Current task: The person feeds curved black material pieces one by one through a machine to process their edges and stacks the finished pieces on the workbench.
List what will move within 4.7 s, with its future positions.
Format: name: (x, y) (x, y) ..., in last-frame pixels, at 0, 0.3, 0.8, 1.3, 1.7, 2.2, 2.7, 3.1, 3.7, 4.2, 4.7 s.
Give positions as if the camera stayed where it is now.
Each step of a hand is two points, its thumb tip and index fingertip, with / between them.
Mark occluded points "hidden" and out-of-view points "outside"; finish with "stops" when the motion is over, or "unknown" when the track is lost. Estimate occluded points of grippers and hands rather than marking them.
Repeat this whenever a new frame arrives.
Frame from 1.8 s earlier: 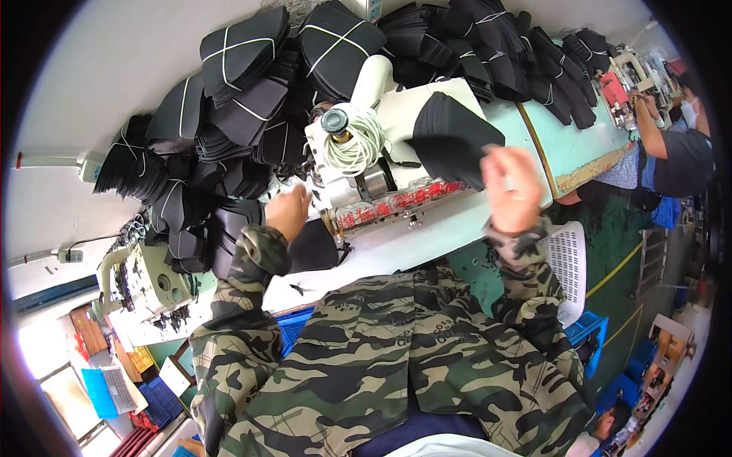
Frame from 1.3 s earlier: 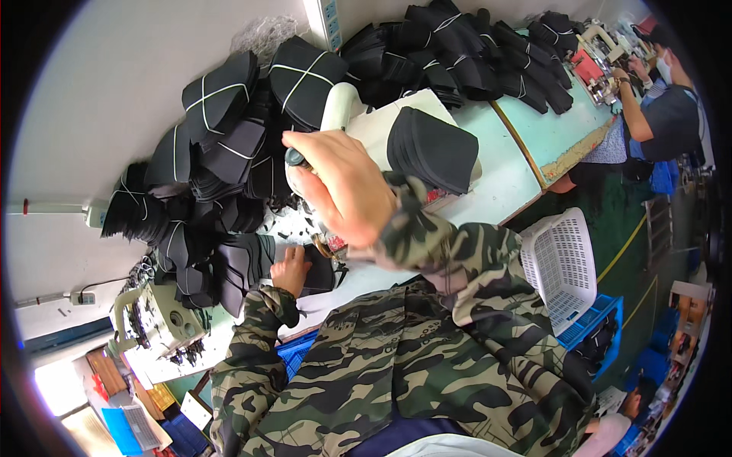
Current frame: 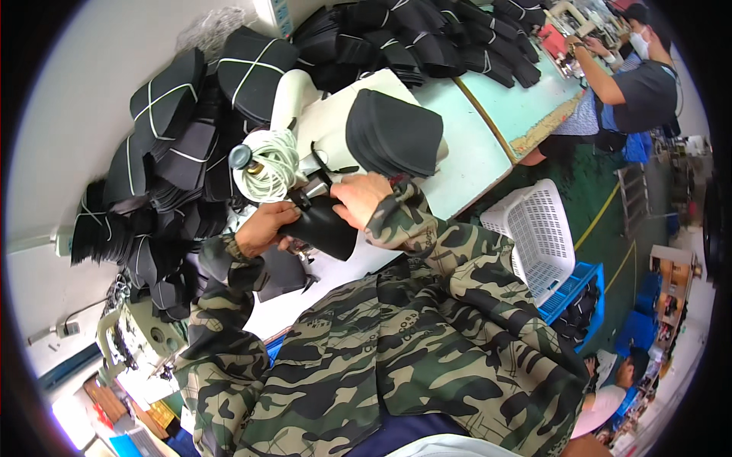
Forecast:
curved black piece: (321, 226) (358, 183) (405, 132) (405, 132) (405, 132) (405, 132) (405, 132) hidden hidden hidden hidden
curved black piece: (282, 272) (282, 272) (286, 271) (306, 260) (300, 249) (342, 218) (421, 98) (408, 133) stops
curved black piece: hidden hidden hidden hidden hidden (285, 271) (285, 271) (284, 270) (301, 278) (300, 255) (341, 220)
left hand: (297, 211)/(302, 220) (250, 195)/(257, 200) (275, 262)/(269, 254) (300, 232)/(307, 239) (297, 221)/(301, 232) (305, 209)/(309, 220) (280, 259)/(267, 249) (279, 257)/(271, 247) (299, 264)/(304, 262) (295, 228)/(298, 237) (309, 203)/(311, 215)
right hand: (339, 209)/(342, 197) (394, 178)/(396, 171) (340, 246)/(341, 233) (322, 239)/(338, 237) (339, 205)/(341, 195) (371, 214)/(369, 188) (466, 132)/(465, 124) (387, 201)/(388, 192) (328, 242)/(329, 246) (343, 210)/(345, 199) (364, 214)/(365, 204)

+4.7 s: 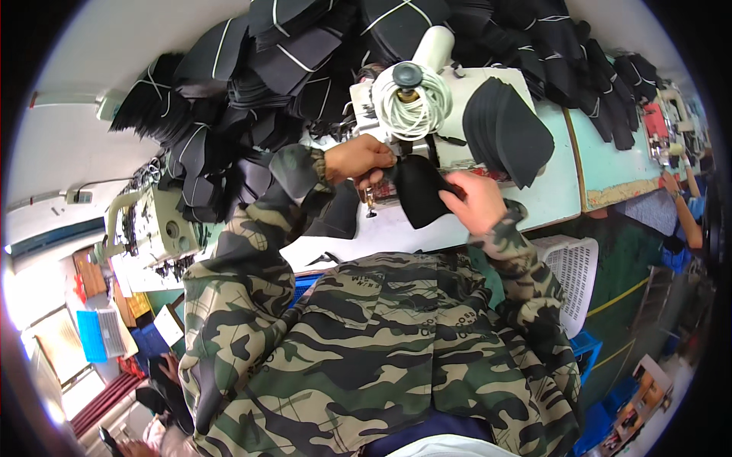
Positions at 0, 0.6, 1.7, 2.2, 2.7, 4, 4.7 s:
curved black piece: (421, 190) (520, 137) (520, 137) hidden hidden hidden hidden
curved black piece: (336, 216) (334, 214) (400, 191) (499, 130) (518, 133) stops
curved black piece: hidden hidden (328, 224) (328, 224) hidden (335, 236) (388, 200)
left hand: (391, 161)/(388, 173) (326, 203)/(322, 189) (387, 169)/(391, 177) (336, 122)/(342, 125) (390, 101)/(384, 90) (340, 224)/(335, 218) (393, 169)/(397, 177)
right hand: (445, 193)/(449, 184) (463, 187)/(471, 178) (422, 176)/(428, 160) (555, 152)/(562, 137) (397, 194)/(380, 167) (412, 177)/(421, 169) (430, 177)/(436, 159)

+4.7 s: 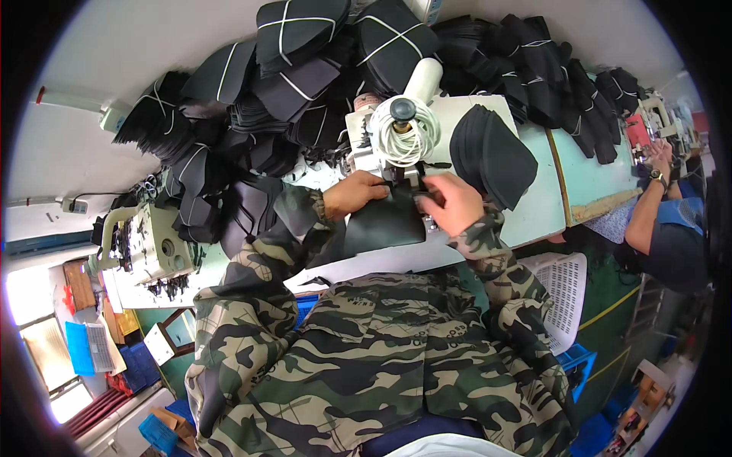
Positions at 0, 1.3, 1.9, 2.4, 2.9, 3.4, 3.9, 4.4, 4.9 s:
curved black piece: (384, 221) (509, 163) (509, 163) (509, 163) hidden hidden hidden hidden hidden
curved black piece: hidden (380, 249) (374, 231) (407, 212) (510, 164) (510, 164) hidden hidden hidden
curved black piece: hidden hidden hidden hidden (410, 229) (438, 231) (496, 160) hidden hidden
stack of curved black pieces: (492, 155) (492, 155) (492, 155) (492, 155) (492, 155) (492, 155) (493, 158) (537, 160) (503, 148)
left hand: (388, 192)/(392, 200) (374, 241)/(371, 245) (375, 202)/(375, 213) (382, 187)/(383, 200) (402, 219)/(408, 229) (410, 198)/(417, 219) (470, 191)/(448, 159) (501, 178)/(473, 158) (474, 170)/(463, 140)
right hand: (424, 200)/(429, 182) (398, 235)/(401, 231) (418, 201)/(423, 202) (426, 206)/(430, 196) (413, 258)/(425, 229) (453, 222)/(452, 216) (507, 139)/(521, 124) (539, 158)/(523, 155) (485, 176)/(491, 128)

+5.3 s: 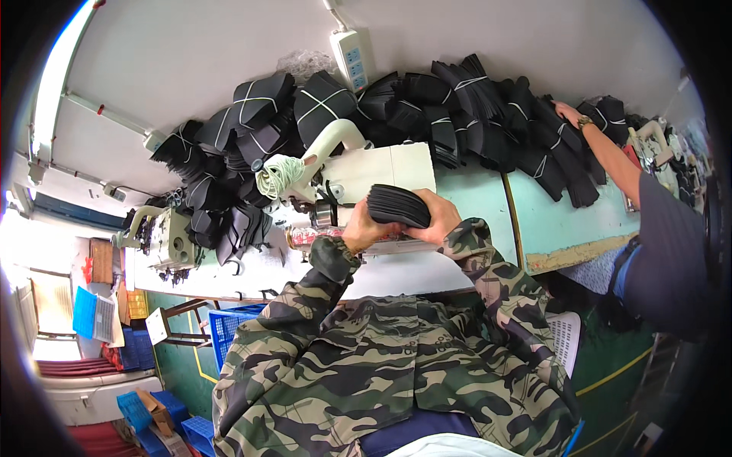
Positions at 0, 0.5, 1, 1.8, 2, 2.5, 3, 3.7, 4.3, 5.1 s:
stack of curved black pieces: (398, 207) (477, 238) (482, 245) stops
stack of curved black pieces: (242, 231) (242, 231) (250, 234) (245, 226) (242, 225) (245, 229) (254, 258) (256, 247) (254, 253) (264, 255)
left hand: (401, 230)/(398, 204) (389, 259)/(393, 255) (234, 254)/(224, 257) (262, 231)/(260, 232) (263, 226)/(257, 224) (265, 230)/(271, 224) (271, 269)/(265, 246) (280, 264)/(267, 229) (283, 273)/(269, 240) (291, 256)/(292, 246)
right hand: (410, 232)/(411, 192) (471, 266)/(482, 236) (308, 288)/(307, 267) (275, 236)/(288, 215) (270, 236)/(284, 217) (271, 241)/(282, 220) (289, 267)/(287, 245) (291, 263)/(299, 237) (289, 271)/(297, 231) (296, 268)/(311, 252)

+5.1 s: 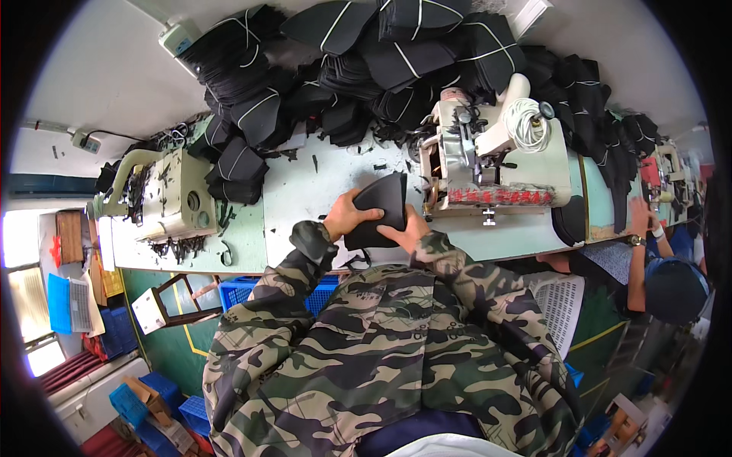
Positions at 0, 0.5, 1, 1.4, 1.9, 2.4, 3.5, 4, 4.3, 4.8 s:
stack of curved black pieces: (377, 213) (419, 214) stops
curved black piece: hidden hidden hidden hidden hidden (383, 210) (430, 224) (425, 214) (439, 209) (490, 209)
left hand: (382, 214)/(370, 201) (380, 170)/(377, 162) (393, 138)/(393, 153) (391, 137)/(394, 147) (397, 140)/(396, 149) (383, 189)/(377, 177) (438, 197)/(439, 205) (432, 189)/(428, 198) (449, 184)/(446, 194) (445, 170)/(444, 182)
right hand: (383, 229)/(395, 210) (482, 218)/(483, 218) (459, 224)/(466, 222) (464, 225)/(470, 220) (462, 226)/(465, 226) (488, 198)/(490, 197) (455, 211)/(456, 216) (483, 189)/(485, 189) (487, 185)/(490, 177) (504, 215)/(507, 193)

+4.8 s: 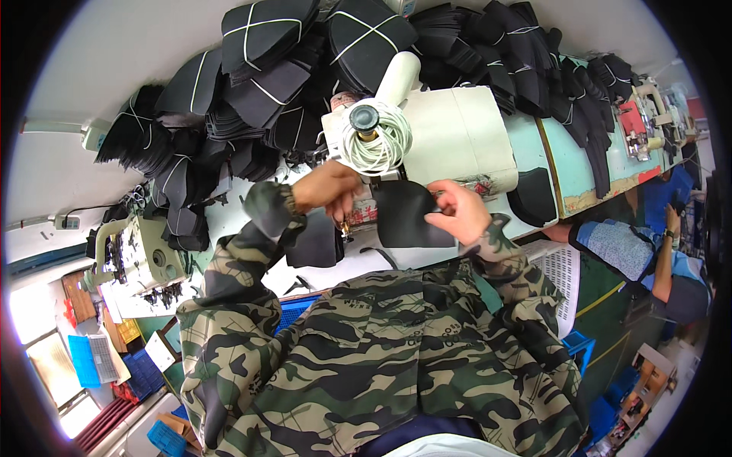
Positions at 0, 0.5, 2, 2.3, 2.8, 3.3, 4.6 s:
curved black piece: (412, 215) (472, 146) (472, 146) (472, 146) (472, 146) hidden hidden
curved black piece: (315, 241) (322, 239) (337, 234) (363, 223) (421, 206) (474, 149) (474, 149)
curved black piece: hidden hidden hidden (318, 245) (318, 245) (322, 243) (405, 217)
left hand: (354, 183)/(357, 196) (317, 232)/(308, 217) (341, 211)/(347, 215) (364, 199)/(372, 203) (335, 171)/(338, 180) (314, 226)/(305, 223) (359, 188)/(361, 201)
right hand: (429, 220)/(430, 192) (403, 239)/(406, 228) (396, 197)/(399, 170) (396, 198)/(401, 170) (447, 215)/(448, 205) (369, 238)/(372, 218) (426, 222)/(431, 214)

